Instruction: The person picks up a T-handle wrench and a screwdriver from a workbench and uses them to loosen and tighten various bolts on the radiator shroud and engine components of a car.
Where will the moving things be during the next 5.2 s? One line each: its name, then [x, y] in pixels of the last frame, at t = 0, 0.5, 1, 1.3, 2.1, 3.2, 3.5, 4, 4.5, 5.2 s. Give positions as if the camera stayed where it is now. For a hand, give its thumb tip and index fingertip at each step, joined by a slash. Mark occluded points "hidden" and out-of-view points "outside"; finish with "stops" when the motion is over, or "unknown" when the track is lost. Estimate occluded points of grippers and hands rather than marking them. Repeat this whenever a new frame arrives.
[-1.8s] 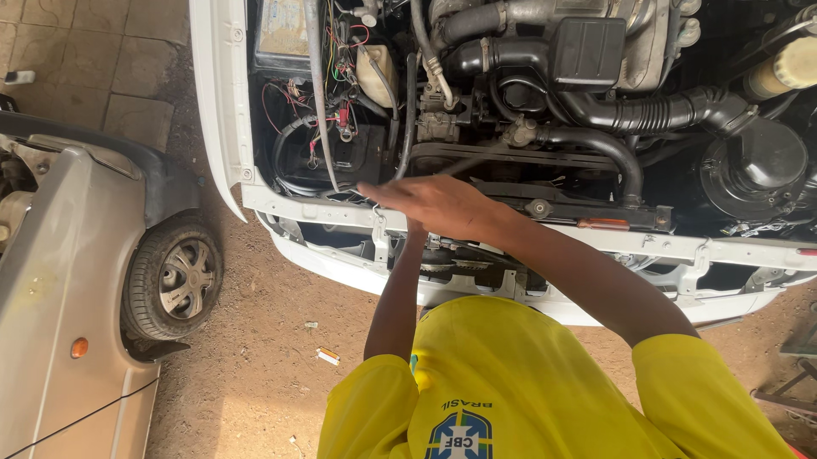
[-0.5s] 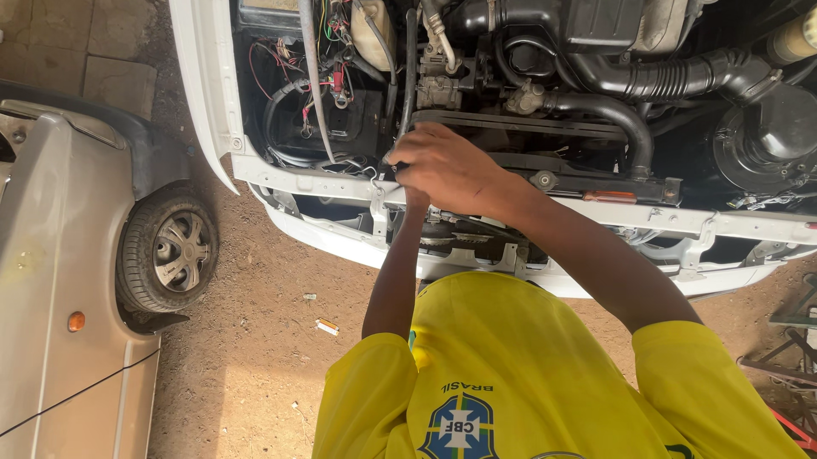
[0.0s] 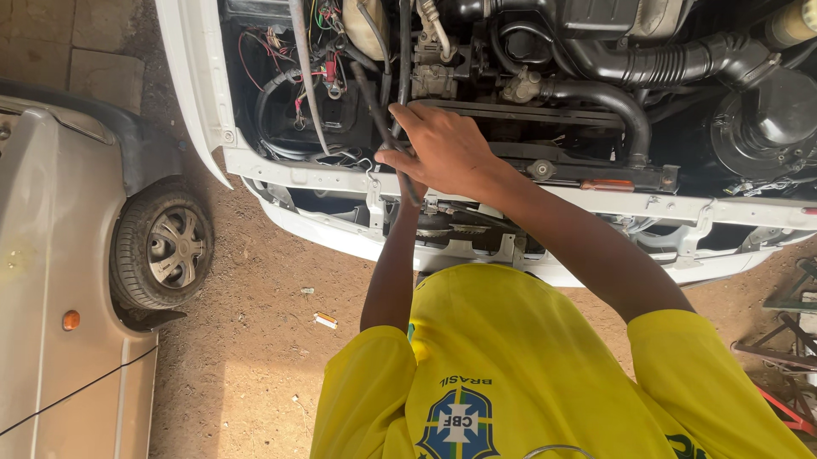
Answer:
dark metal T-handle wrench: [387, 135] [408, 152] [675, 140] [675, 168] [686, 178] [574, 42] [553, 30] [559, 40] [513, 47] [513, 41]
left hand: [418, 151]/[421, 144] [437, 155]/[431, 153] [426, 167]/[420, 155] [421, 167]/[419, 157] [425, 170]/[418, 158] [422, 166]/[418, 155] [420, 159]/[416, 151] [505, 113]/[504, 87] [505, 105]/[505, 91] [511, 100]/[512, 89]
right hand: [386, 160]/[400, 119] [435, 155]/[431, 151] [712, 125]/[706, 132] [706, 174]/[705, 179] [719, 193]/[720, 196] [558, 48]/[564, 51] [540, 40]/[549, 46] [552, 43]/[559, 45] [533, 40]/[542, 38] [515, 14]/[540, 29]

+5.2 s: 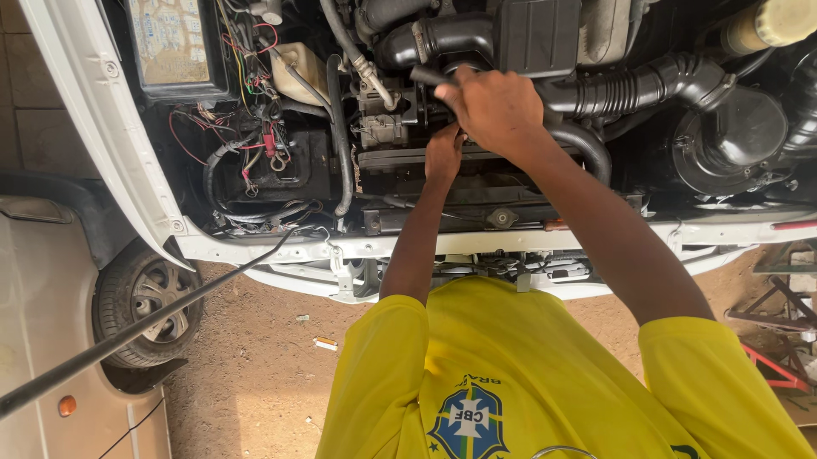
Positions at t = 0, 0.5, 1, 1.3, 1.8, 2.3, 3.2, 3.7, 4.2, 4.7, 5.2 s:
dark metal T-handle wrench: [449, 92] [458, 107] [457, 98] [461, 125] [474, 85] [463, 121] [473, 101] [468, 108] [476, 137] [486, 94] [481, 103]
right hand: [437, 91]/[469, 95] [457, 74]/[490, 42] [457, 108]/[453, 52] [475, 116]/[451, 123] [467, 97]/[482, 40] [481, 109]/[453, 122] [479, 86]/[490, 69] [498, 105]/[475, 94] [476, 89]/[500, 41] [476, 116]/[496, 99] [473, 97]/[502, 90]

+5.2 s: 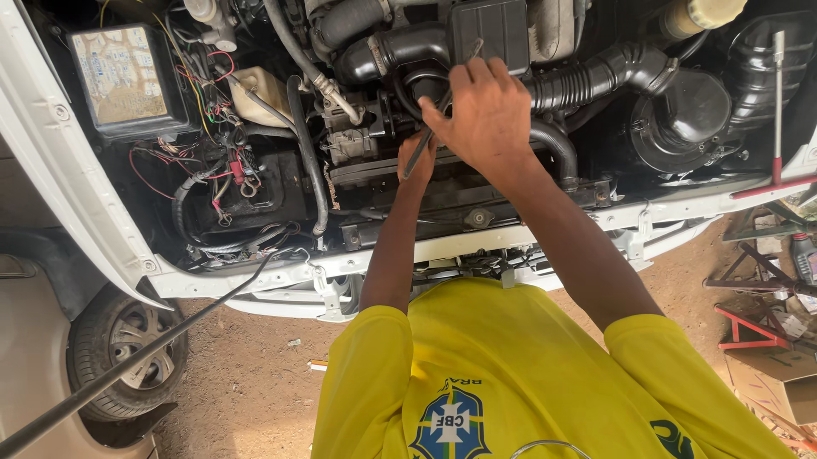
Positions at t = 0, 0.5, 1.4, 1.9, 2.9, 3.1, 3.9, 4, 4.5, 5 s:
right hand: [431, 105]/[458, 95] [442, 119]/[431, 106] [448, 100]/[451, 92] [460, 121]/[439, 80] [436, 85]/[462, 90] [447, 101]/[438, 91] [455, 109]/[433, 101] [455, 108]/[435, 99] [432, 118]/[444, 104] [443, 97]/[481, 37]

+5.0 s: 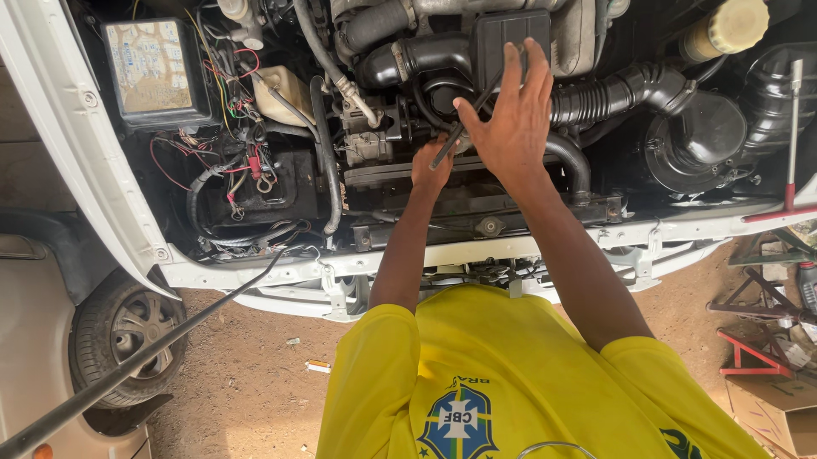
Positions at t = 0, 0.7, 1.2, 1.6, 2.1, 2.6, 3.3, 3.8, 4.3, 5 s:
dark metal T-handle wrench: [470, 115] [472, 101] [478, 109] [467, 93] [422, 71] [394, 64] [356, 51] [357, 56] [357, 72] [346, 64]
left hand: [455, 143]/[444, 143] [459, 140]/[445, 143] [459, 143]/[442, 147] [442, 166]/[431, 155] [428, 204]/[422, 200] [428, 207]/[423, 201] [425, 196]/[422, 188] [378, 107]/[355, 80] [390, 86]/[387, 79] [370, 68]/[375, 62]
right hand: [465, 106]/[508, 50] [473, 95]/[488, 83] [483, 92]/[501, 78] [463, 107]/[486, 103] [426, 58]/[435, 36] [386, 75]/[406, 70] [358, 58]/[373, 55] [377, 63]/[367, 42] [337, 57]/[371, 73] [340, 41]/[358, 61]

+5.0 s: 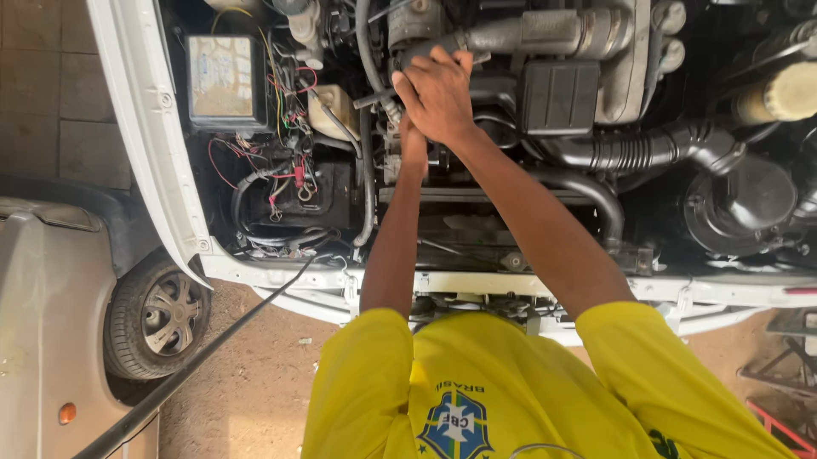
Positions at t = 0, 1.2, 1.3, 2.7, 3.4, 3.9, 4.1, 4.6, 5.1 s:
dark metal T-handle wrench: [398, 92] [417, 89] [418, 90] [421, 86] [401, 92] [414, 73] [416, 79] [423, 79] [429, 84]
left hand: [419, 96]/[424, 89] [331, 98]/[353, 126] [333, 98]/[354, 126] [337, 98]/[361, 125] [347, 101]/[379, 84] [364, 36]/[429, 50] [381, 61]/[431, 49] [402, 99]/[411, 88] [406, 97]/[428, 64]
right hand: [397, 74]/[411, 92] [438, 58]/[451, 76] [438, 60]/[454, 79] [440, 54]/[456, 72] [432, 46]/[432, 54] [407, 65]/[435, 52] [408, 66]/[437, 54] [415, 69]/[441, 56] [424, 73]/[444, 61]

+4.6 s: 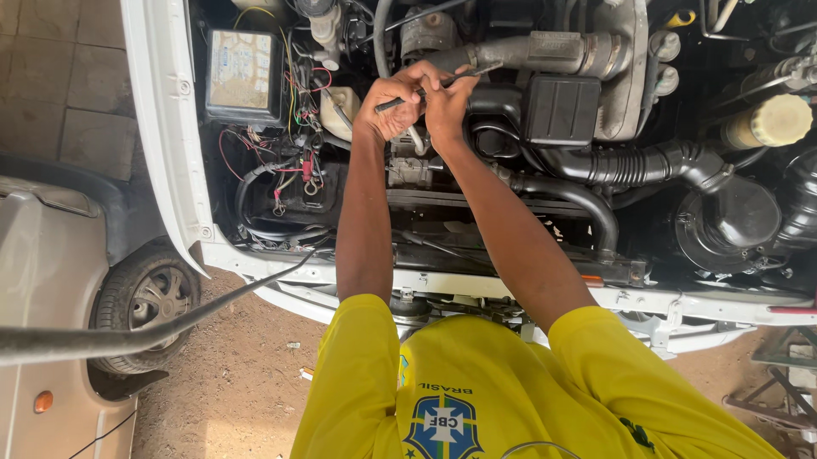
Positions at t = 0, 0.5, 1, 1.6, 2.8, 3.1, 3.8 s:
dark metal T-handle wrench: [437, 85] [442, 89] [431, 91] [441, 83] [452, 82] [452, 89] [395, 83]
left hand: [416, 101]/[425, 91] [420, 98]/[443, 69] [443, 96]/[414, 109] [439, 84]/[408, 107] [448, 78]/[417, 110] [445, 85]/[413, 111] [344, 97]/[352, 83]
right hand: [428, 77]/[454, 67] [438, 80]/[456, 71] [480, 46]/[466, 68] [497, 41]/[483, 63] [500, 27]/[485, 52] unknown

